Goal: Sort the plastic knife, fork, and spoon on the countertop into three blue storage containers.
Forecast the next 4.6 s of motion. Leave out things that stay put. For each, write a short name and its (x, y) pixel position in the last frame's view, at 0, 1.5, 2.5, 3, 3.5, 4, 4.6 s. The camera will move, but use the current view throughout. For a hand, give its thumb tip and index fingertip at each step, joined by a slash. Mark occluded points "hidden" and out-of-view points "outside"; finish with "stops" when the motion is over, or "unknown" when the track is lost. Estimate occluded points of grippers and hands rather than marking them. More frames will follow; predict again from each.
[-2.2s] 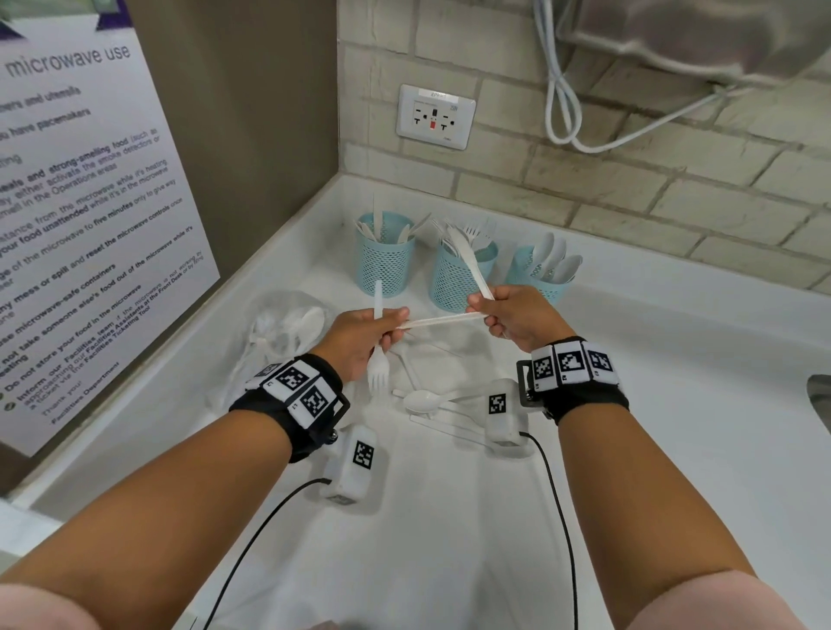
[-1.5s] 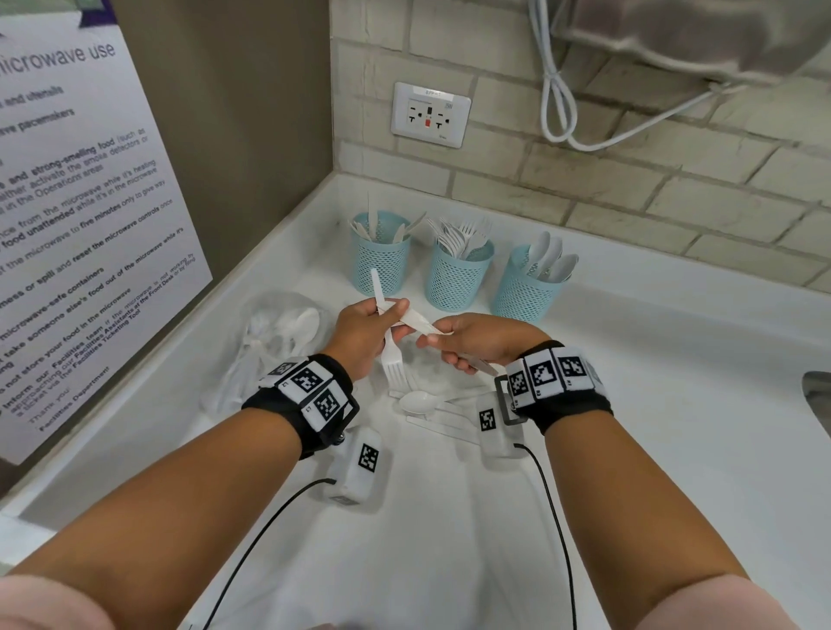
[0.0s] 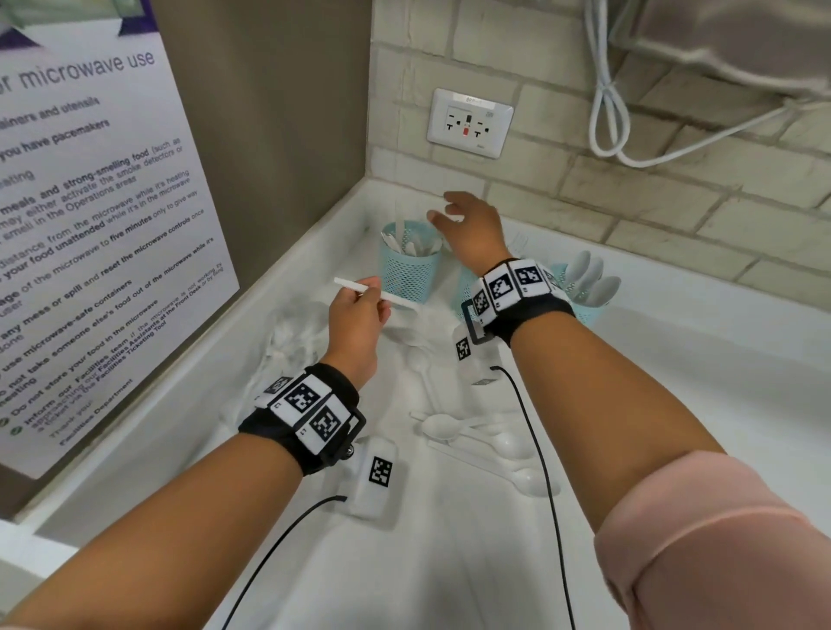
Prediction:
bunch of white plastic spoons: (474, 435) (474, 435) (453, 422) (455, 385) (452, 369) (453, 363) (455, 363)
left hand: (376, 285)/(382, 278) (421, 341)/(427, 322) (434, 381)/(422, 353) (418, 395)/(423, 378) (434, 347)/(425, 353) (411, 315)/(421, 321) (471, 340)/(481, 344)
right hand: (429, 209)/(441, 201) (547, 244)/(554, 232) (473, 432)/(492, 420) (476, 381)/(481, 387) (454, 391)/(479, 401) (466, 337)/(452, 354) (471, 322)/(446, 329)

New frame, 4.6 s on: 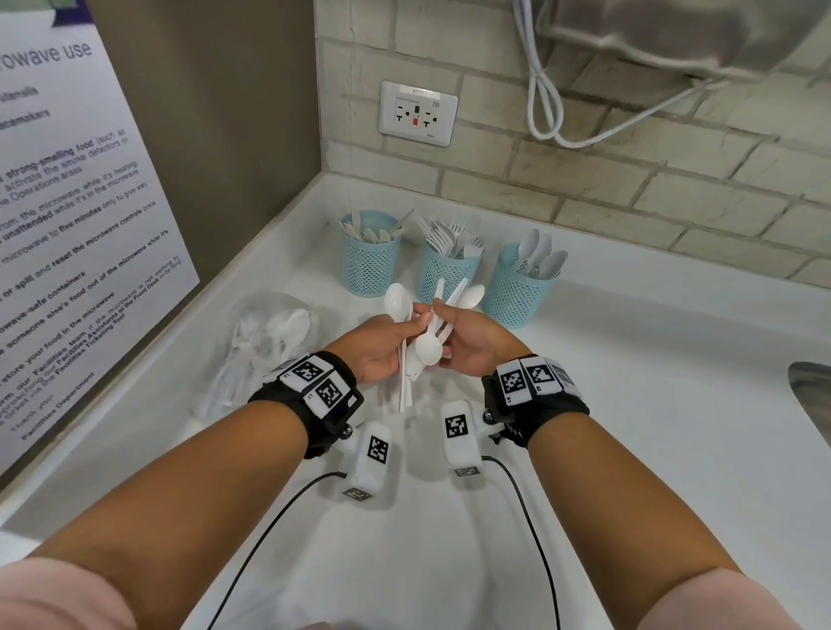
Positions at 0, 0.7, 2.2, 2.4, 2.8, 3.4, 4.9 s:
bunch of white plastic spoons: (418, 338) (404, 333) (415, 348) (413, 342) (412, 334) (408, 335) (392, 340)
pair of white plastic spoons: hidden (483, 287) (527, 239) (601, 225) (566, 229) hidden hidden
left hand: (432, 317)/(442, 320) (424, 328)/(425, 322) (437, 341)/(439, 338) (431, 333)/(434, 330) (430, 320)/(434, 319) (425, 318)/(434, 317) (401, 312)/(411, 321)
right hand: (432, 301)/(409, 310) (475, 281)/(456, 289) (544, 227)/(543, 223) (592, 218)/(603, 205) (539, 226)/(552, 223) (468, 247)/(455, 239) (439, 332)/(426, 315)

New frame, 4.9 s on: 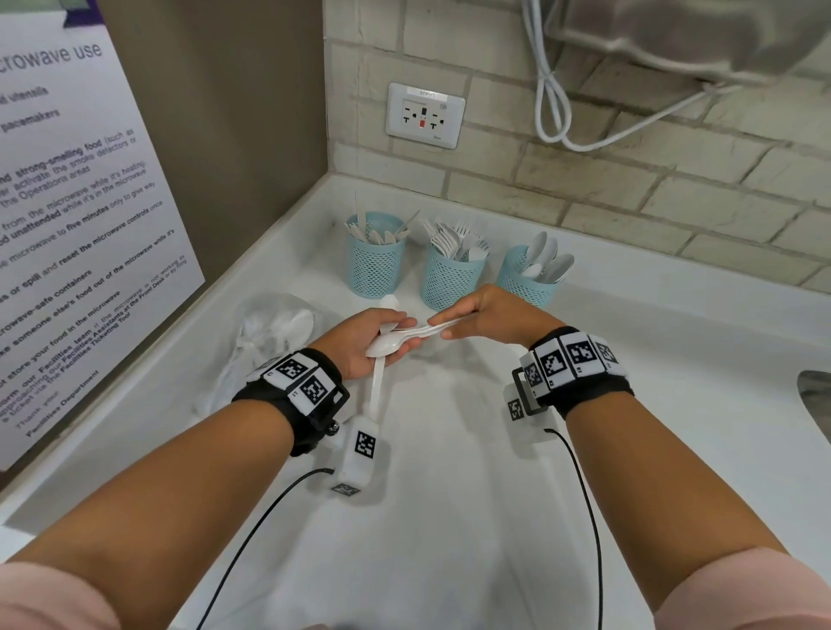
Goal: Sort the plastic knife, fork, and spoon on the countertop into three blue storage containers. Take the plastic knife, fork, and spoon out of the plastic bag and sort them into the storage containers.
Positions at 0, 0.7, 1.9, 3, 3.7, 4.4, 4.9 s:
clear plastic cutlery bag: (262, 342) (262, 342) (253, 331) (332, 342) (419, 354) (406, 351) (419, 349)
bunch of white plastic spoons: (396, 342) (415, 328) (589, 209) (535, 247) hidden hidden hidden
left hand: (405, 314)/(415, 324) (383, 282)/(404, 294) (329, 310)/(293, 283) (327, 297)/(326, 286) (427, 331)/(442, 290) (406, 316)/(413, 300) (420, 320)/(430, 308)
right hand: (442, 335)/(430, 317) (428, 331)/(421, 346) (590, 201)/(608, 205) (543, 246)/(556, 244) (495, 240)/(500, 216) (396, 332)/(396, 306) (424, 280)/(425, 283)

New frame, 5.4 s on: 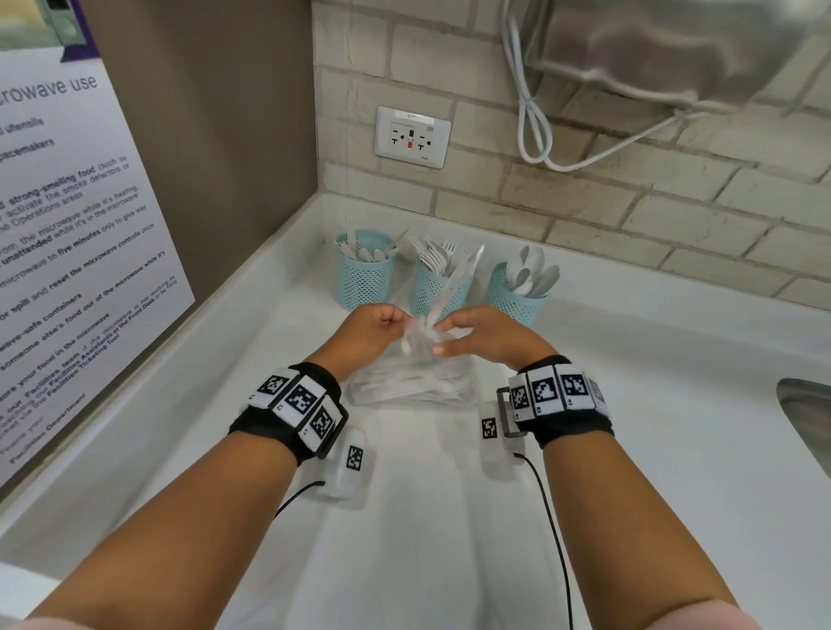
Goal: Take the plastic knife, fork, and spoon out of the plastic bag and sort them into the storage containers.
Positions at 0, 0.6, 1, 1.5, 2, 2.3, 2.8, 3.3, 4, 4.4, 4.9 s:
clear plastic cutlery bag: (414, 368) (411, 357) (411, 348) (416, 333) (415, 330) (405, 344) (404, 367) (406, 364) (407, 360) (411, 364) (404, 361)
left hand: (415, 325)/(415, 332) (407, 292)/(413, 286) (399, 272)/(408, 260) (405, 245)/(417, 221) (385, 247)/(410, 233) (385, 246)/(416, 240) (397, 318)/(386, 316) (369, 334)/(364, 328) (341, 298)/(339, 302) (366, 285)/(319, 286) (376, 305)/(377, 327)
right hand: (433, 350)/(431, 333) (453, 316)/(454, 312) (459, 301)/(459, 303) (471, 251)/(461, 247) (525, 214)/(548, 215) (416, 299)/(423, 323) (415, 315)/(423, 310) (455, 319)/(465, 330) (474, 320)/(488, 327) (495, 281)/(508, 293) (453, 328)/(459, 340)

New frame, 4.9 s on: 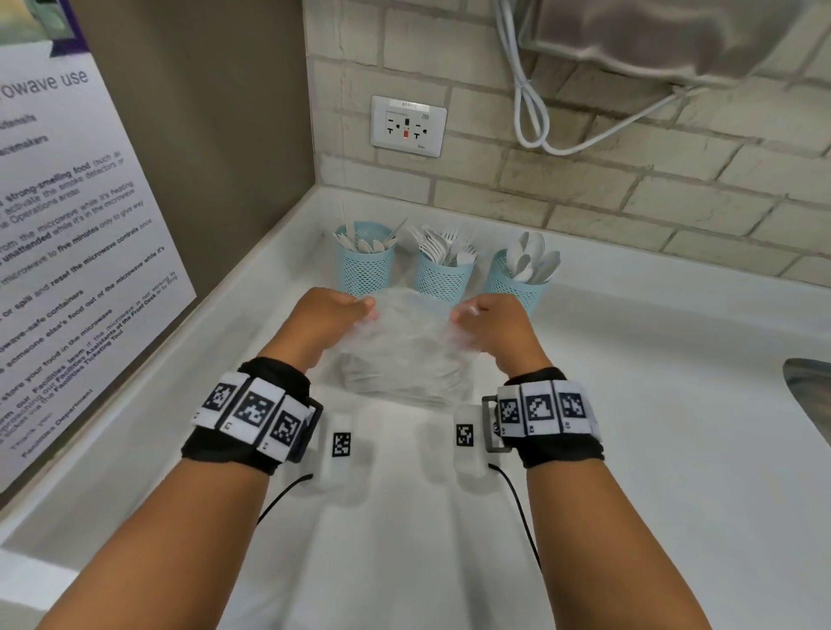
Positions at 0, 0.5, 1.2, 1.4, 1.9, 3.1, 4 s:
clear plastic cutlery bag: (406, 351) (411, 357) (404, 370) (404, 368) (406, 354) (405, 363) (405, 370)
left hand: (376, 295)/(377, 317) (345, 322)/(351, 313) (362, 333)/(356, 334) (357, 340)/(343, 309) (341, 325)/(351, 303) (351, 342)/(363, 326) (364, 345)/(370, 337)
right hand: (454, 316)/(460, 328) (459, 325)/(471, 313) (434, 311)/(446, 345) (435, 337)/(468, 357) (468, 332)/(467, 322) (460, 330)/(455, 331) (449, 330)/(459, 326)

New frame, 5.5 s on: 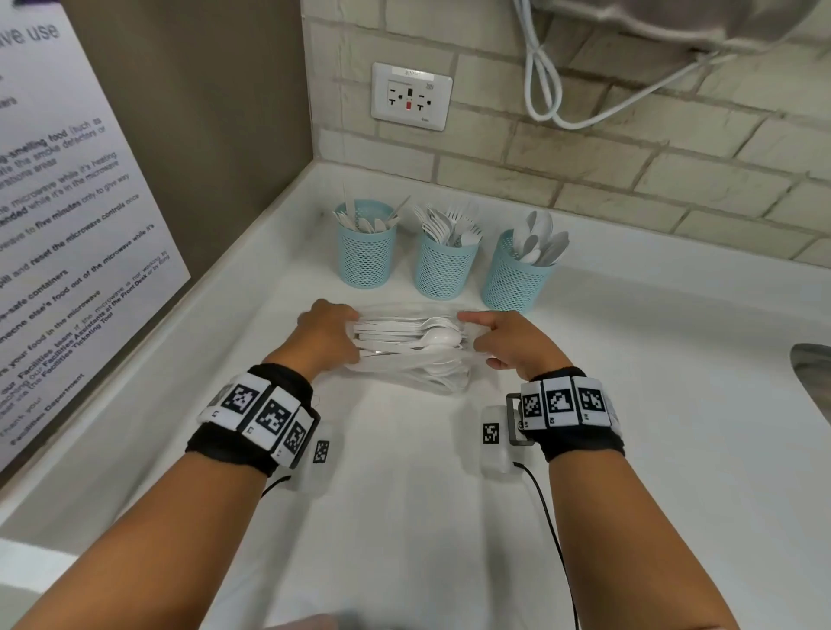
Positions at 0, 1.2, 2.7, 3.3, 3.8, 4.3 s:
clear plastic cutlery bag: (410, 351) (427, 353) (424, 359) (418, 361) (419, 354) (419, 354)
bunch of white forks and spoon: hidden (437, 335) (429, 336) (418, 313) (407, 265) (410, 286)
left hand: (355, 352)/(355, 317) (425, 363)/(410, 330) (421, 361)/(398, 356) (422, 327)/(412, 345) (418, 270)/(437, 268) (426, 297)/(438, 289)
right hand: (479, 344)/(456, 313) (469, 353)/(457, 305) (473, 350)/(465, 310) (483, 343)/(469, 308) (481, 264)/(478, 254) (432, 268)/(430, 258)

